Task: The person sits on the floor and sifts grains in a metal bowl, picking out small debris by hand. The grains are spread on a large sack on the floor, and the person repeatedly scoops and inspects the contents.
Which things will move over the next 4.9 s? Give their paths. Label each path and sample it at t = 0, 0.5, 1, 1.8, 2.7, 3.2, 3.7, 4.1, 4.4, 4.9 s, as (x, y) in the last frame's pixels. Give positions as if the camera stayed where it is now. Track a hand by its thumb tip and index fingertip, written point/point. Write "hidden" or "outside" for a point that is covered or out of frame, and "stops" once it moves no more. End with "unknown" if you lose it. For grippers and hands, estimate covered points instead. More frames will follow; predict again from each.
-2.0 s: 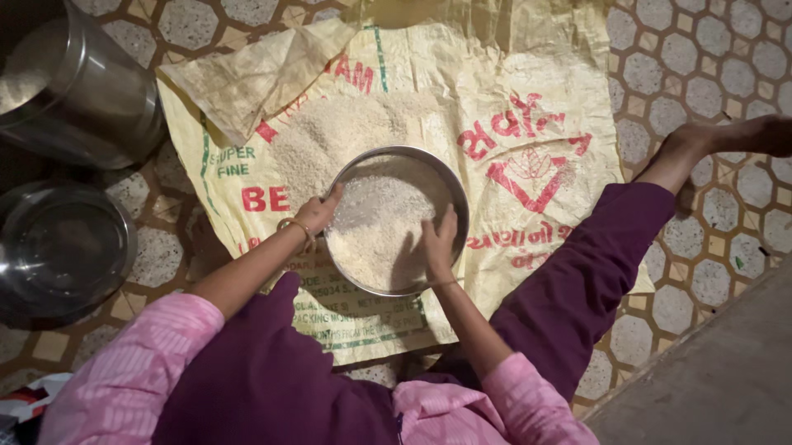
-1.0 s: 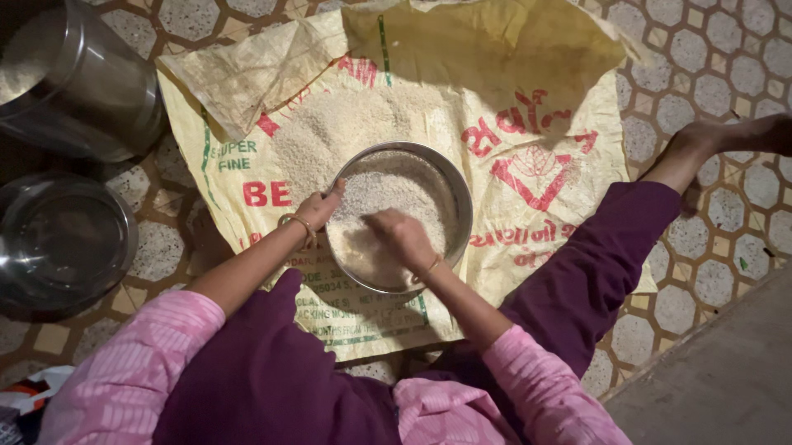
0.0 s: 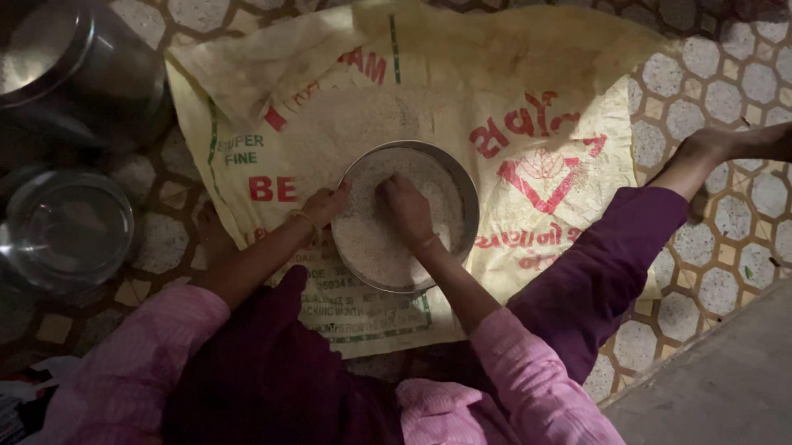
right hand: (382, 197)/(383, 192) (386, 197)/(388, 192) (409, 190)/(399, 181) (380, 187)/(373, 175) (540, 181)/(544, 176) (590, 190)/(591, 182) (468, 191)/(465, 182) (383, 227)/(383, 207) (383, 239)/(377, 230) (422, 223)/(410, 211)

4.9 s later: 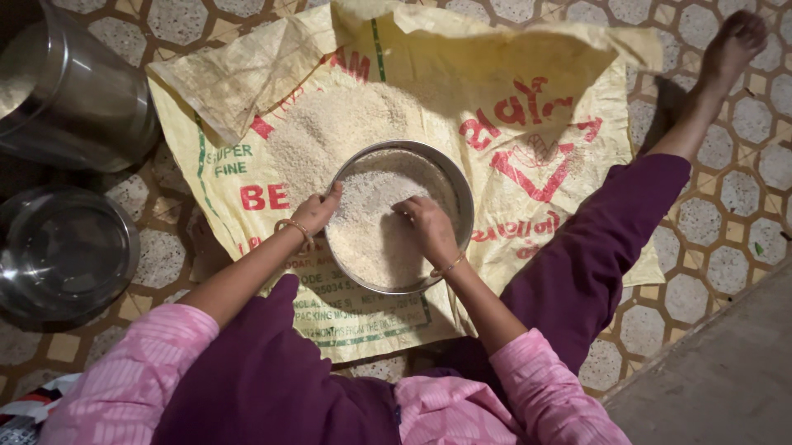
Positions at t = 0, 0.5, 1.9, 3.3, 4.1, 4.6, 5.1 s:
right hand: (408, 217)/(396, 206) (432, 204)/(425, 192) (413, 214)/(413, 208) (402, 205)/(396, 212) (390, 210)/(379, 206) (405, 177)/(401, 171) (372, 192)/(366, 193)

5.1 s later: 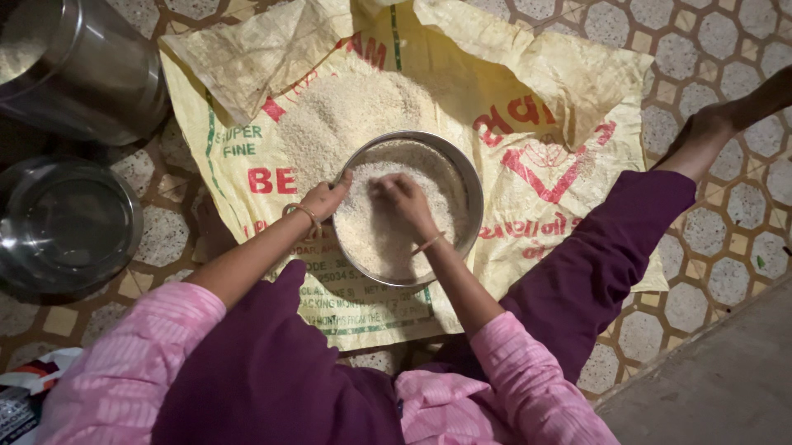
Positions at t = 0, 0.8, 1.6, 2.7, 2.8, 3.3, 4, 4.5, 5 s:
right hand: (384, 184)/(377, 184) (386, 162)/(378, 165) (441, 172)/(435, 171) (423, 229)/(417, 234) (440, 201)/(435, 199) (415, 240)/(407, 242) (389, 236)/(377, 235) (359, 237)/(353, 243) (435, 172)/(425, 167)

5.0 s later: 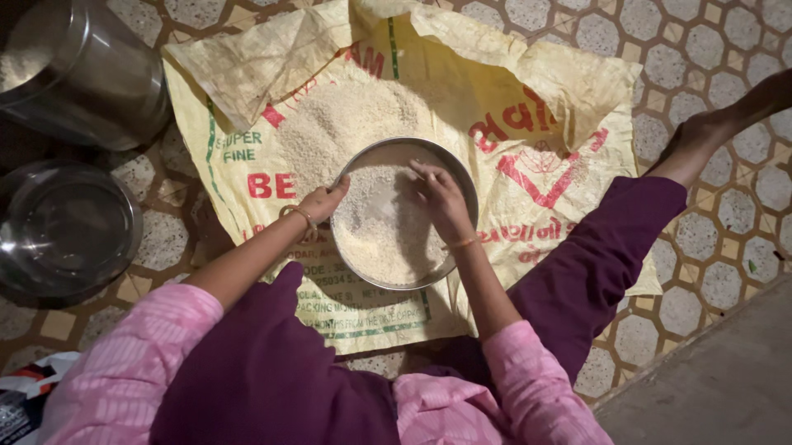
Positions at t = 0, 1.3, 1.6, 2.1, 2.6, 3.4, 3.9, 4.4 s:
round metal sieve with grains: (403, 214) (399, 195) stops
right hand: (431, 175)/(421, 170) (422, 246)/(422, 244) (397, 257)/(398, 259) (420, 249)/(418, 248) (426, 250)/(429, 246) (407, 215)/(405, 221) (384, 180)/(377, 179) (393, 224)/(389, 227)

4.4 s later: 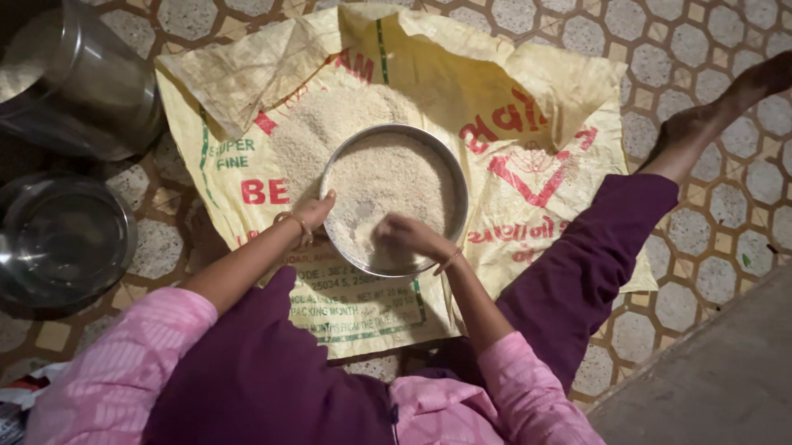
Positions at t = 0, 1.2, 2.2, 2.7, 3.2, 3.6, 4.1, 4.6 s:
left hand: (335, 192)/(332, 216) (337, 210)/(329, 220) (335, 224)/(334, 231) stops
right hand: (385, 230)/(381, 233) (379, 227)/(370, 233) (408, 205)/(398, 210) (402, 196)/(398, 200) (410, 207)/(402, 211) (417, 212)/(411, 209) (433, 212)/(429, 210) (448, 197)/(442, 191)

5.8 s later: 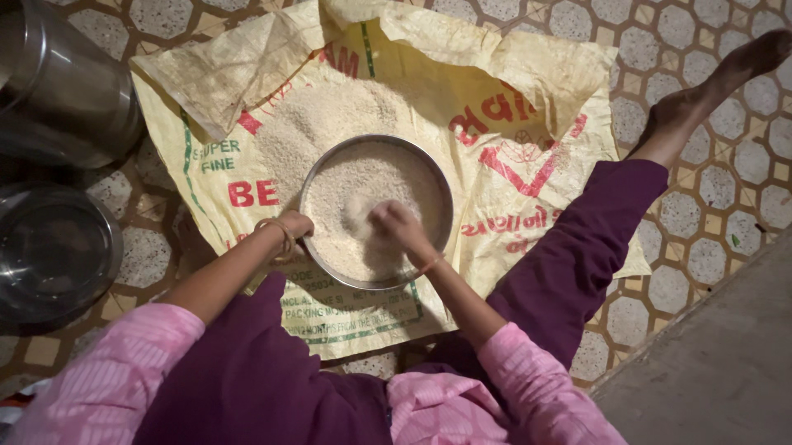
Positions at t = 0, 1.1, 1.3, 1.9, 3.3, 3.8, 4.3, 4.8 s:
left hand: (310, 232)/(306, 235) (309, 210)/(300, 205) (314, 203)/(309, 205) (316, 217)/(314, 213) (321, 191)/(316, 204) (315, 219)/(319, 216) (318, 220)/(321, 213) (315, 222)/(313, 226)
right hand: (381, 214)/(375, 216) (428, 181)/(419, 167) (434, 163)/(423, 155) (404, 156)/(398, 156) (350, 245)/(339, 231) (416, 211)/(420, 213) (368, 160)/(373, 156) (347, 238)/(345, 236)

